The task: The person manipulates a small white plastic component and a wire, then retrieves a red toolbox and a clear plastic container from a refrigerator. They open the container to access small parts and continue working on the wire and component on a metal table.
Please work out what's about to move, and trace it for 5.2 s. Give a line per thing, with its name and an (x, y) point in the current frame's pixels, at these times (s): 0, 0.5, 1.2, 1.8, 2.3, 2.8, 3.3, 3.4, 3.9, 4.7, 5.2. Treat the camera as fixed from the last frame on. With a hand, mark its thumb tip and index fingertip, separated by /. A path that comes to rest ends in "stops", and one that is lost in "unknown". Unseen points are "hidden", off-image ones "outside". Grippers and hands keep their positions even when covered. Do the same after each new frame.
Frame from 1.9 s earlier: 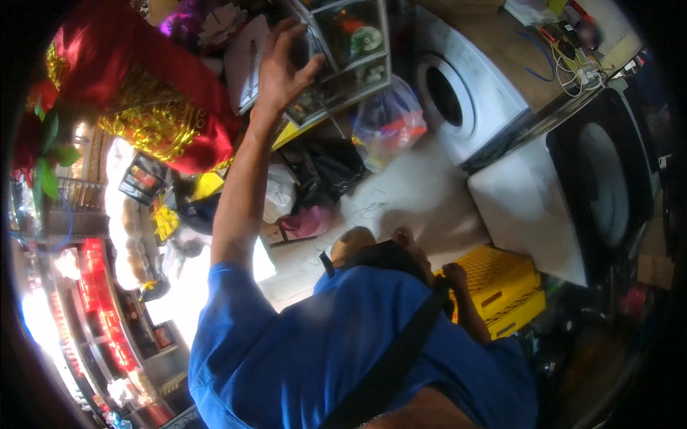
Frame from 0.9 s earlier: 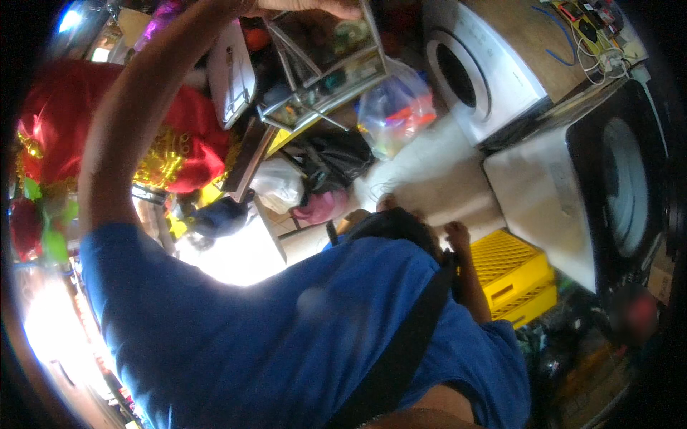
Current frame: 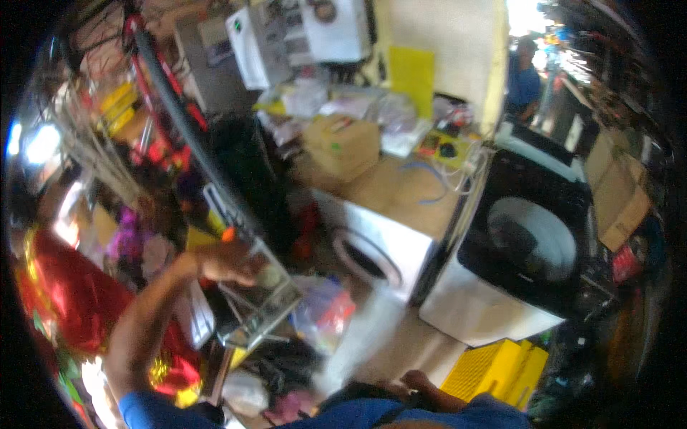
green lighter with metal top and red button: hidden hidden (282, 401) outside outside outside outside outside outside outside outside
left hand: (249, 277)/(254, 261) (208, 258)/(206, 259) (281, 407)/(278, 408) outside outside unknown
right hand: (394, 378)/(399, 375) (371, 358)/(372, 358) (272, 392)/(270, 394) (288, 423)/(291, 421) outside outside outside outside outside outside outside

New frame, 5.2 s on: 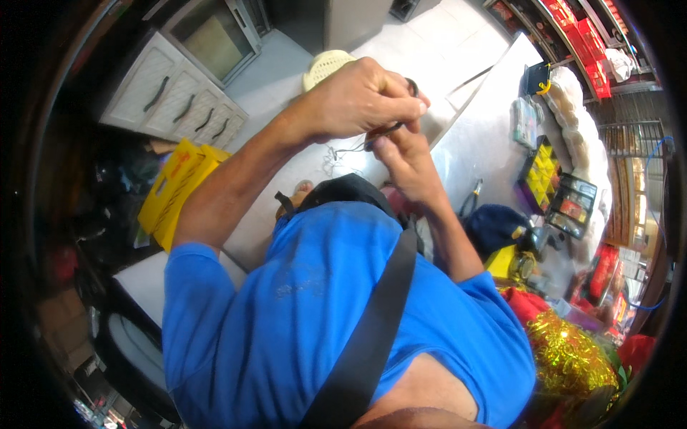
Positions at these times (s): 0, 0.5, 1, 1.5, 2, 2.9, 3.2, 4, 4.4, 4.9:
green lighter with metal top and red button: (372, 143) (379, 142) (379, 147) (384, 151) (443, 123) (423, 103) (439, 128) (364, 150) (371, 148) (375, 148)
small black component with attached cable: (410, 90) (406, 104) (403, 117) (399, 129) (367, 22) (361, 152) (335, 170) (376, 133) (385, 126) (387, 129)
left hand: (414, 109)/(404, 125) (421, 118)/(414, 132) (430, 117)/(421, 134) (426, 114)/(421, 132) (405, 40)/(429, 42) (356, 128)/(375, 136) (359, 160)/(367, 160) (361, 139)/(369, 129) (377, 137)/(382, 109) (380, 144)/(380, 118)
right hand: (377, 140)/(368, 141) (374, 149)/(372, 148) (372, 156)/(375, 153) (364, 162)/(374, 151) (405, 104)/(409, 93) (398, 121)/(396, 114) (410, 139)/(407, 131) (353, 151)/(346, 162) (361, 145)/(346, 152) (367, 148)/(353, 154)

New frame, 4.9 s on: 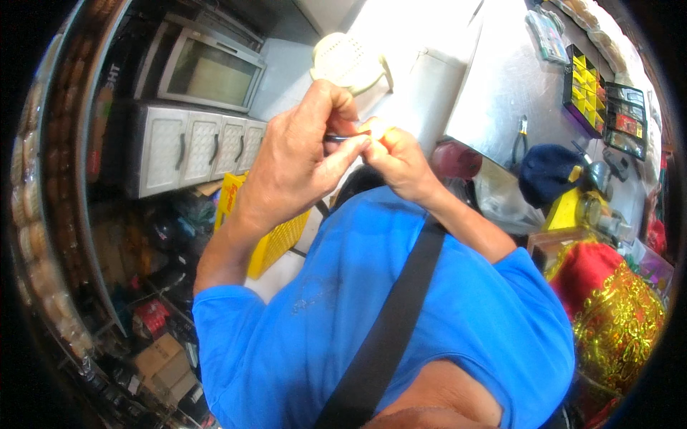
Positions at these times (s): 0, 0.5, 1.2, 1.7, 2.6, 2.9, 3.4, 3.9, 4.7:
green lighter with metal top and red button: (373, 137) (375, 137) hidden hidden hidden hidden hidden hidden (410, 138)
small black component with attached cable: (337, 137) (343, 137) (334, 129) (331, 127) (345, 131) (339, 132) (345, 124) (358, 125) (338, 100)
left hand: (364, 139)/(346, 115) (367, 137)/(348, 113) (361, 127)/(341, 103) (357, 125)/(339, 99) (371, 127)/(356, 100) (359, 128)/(349, 102) (365, 124)/(357, 105) (359, 126)/(358, 101) (335, 128)/(336, 107)
right hand: (363, 142)/(354, 150) (362, 141)/(349, 145) (369, 126)/(362, 141) (363, 127)/(358, 142) (368, 128)/(358, 146) (356, 139)/(350, 151) (367, 136)/(361, 149) (358, 139)/(357, 152) (381, 147)/(379, 141)

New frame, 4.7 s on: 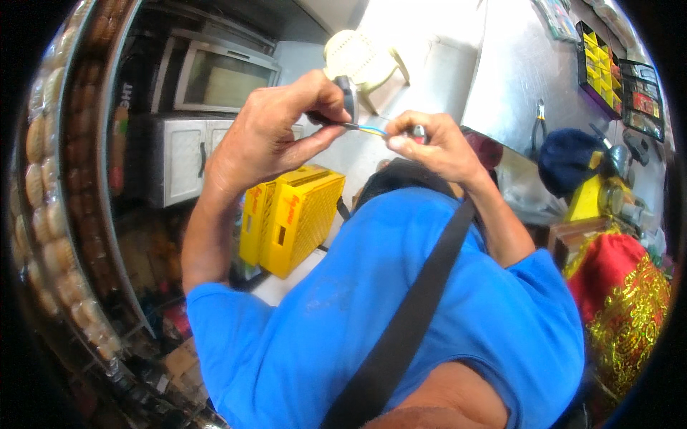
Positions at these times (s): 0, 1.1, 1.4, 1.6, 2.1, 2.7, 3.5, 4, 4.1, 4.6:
green lighter with metal top and red button: (419, 134) (373, 160) (370, 166) (371, 167) (374, 172) (377, 176) (424, 144) (458, 122) (468, 116) (463, 97)
small black component with attached cable: (339, 103) (333, 152) (340, 154) (339, 155) (343, 162) (348, 155) (341, 123) (327, 98) (324, 99) (342, 142)
left hand: (338, 132)/(335, 112) (328, 157)/(347, 138) (332, 156)/(354, 138) (333, 158)/(355, 140) (340, 165)/(362, 145) (344, 163)/(366, 141) (340, 134)/(360, 113) (342, 117)/(340, 96) (346, 118)/(342, 100) (363, 134)/(361, 111)
right hand: (388, 145)/(387, 139) (378, 172)/(371, 154) (384, 172)/(368, 155) (383, 176)/(375, 162) (374, 184)/(373, 171) (377, 187)/(382, 172) (376, 175)/(375, 147) (417, 132)/(416, 127) (425, 126)/(423, 121) (416, 107)/(424, 103)

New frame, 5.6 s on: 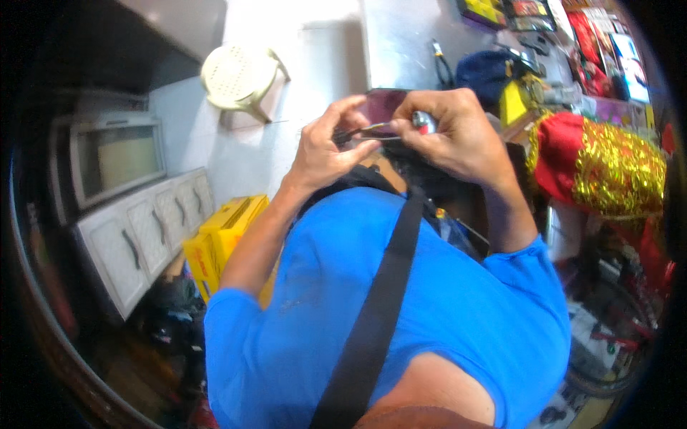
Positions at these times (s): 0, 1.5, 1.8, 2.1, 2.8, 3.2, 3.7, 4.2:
green lighter with metal top and red button: (423, 122) (404, 110) (406, 116) (370, 150) (373, 47) outside outside hidden
small black component with attached cable: (348, 137) (405, 28) (413, 19) (413, 19) (413, 19) (413, 19) (413, 19) hidden
left hand: (373, 140)/(368, 115) (407, 46)/(412, 48) (401, 54)/(417, 54) (320, 80)/(321, 77) (292, 30)/(292, 32) outside (241, 4)/(239, 7) outside
right hand: (401, 124)/(406, 120) (403, 105)/(407, 106) (405, 109)/(414, 110) (367, 142)/(372, 145) (333, 55)/(337, 56) outside outside outside

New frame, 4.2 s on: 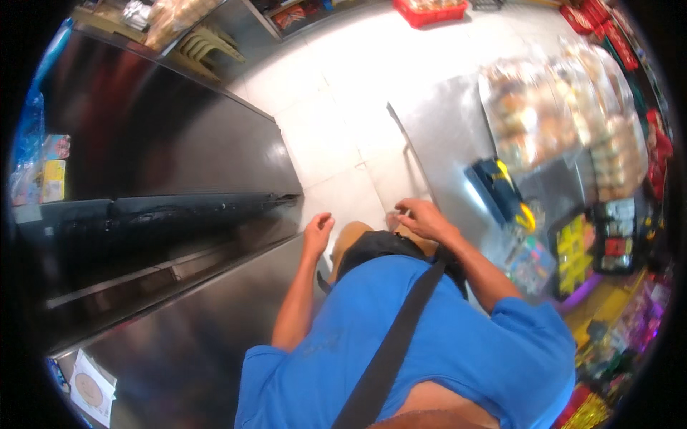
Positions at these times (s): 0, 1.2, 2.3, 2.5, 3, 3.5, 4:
left hand: (333, 223)/(330, 217) (283, 93)/(283, 102) (303, 33)/(303, 33) (298, 24)/(297, 22) (288, 30)/(284, 26) (288, 19)/(280, 16) (291, 12)/(280, 12)
right hand: (400, 218)/(398, 209) (329, 51)/(335, 53) (305, 30)/(309, 31) (306, 26)/(309, 27) (311, 20)/(310, 16) (309, 14)/(309, 15) (306, 14)/(307, 15)

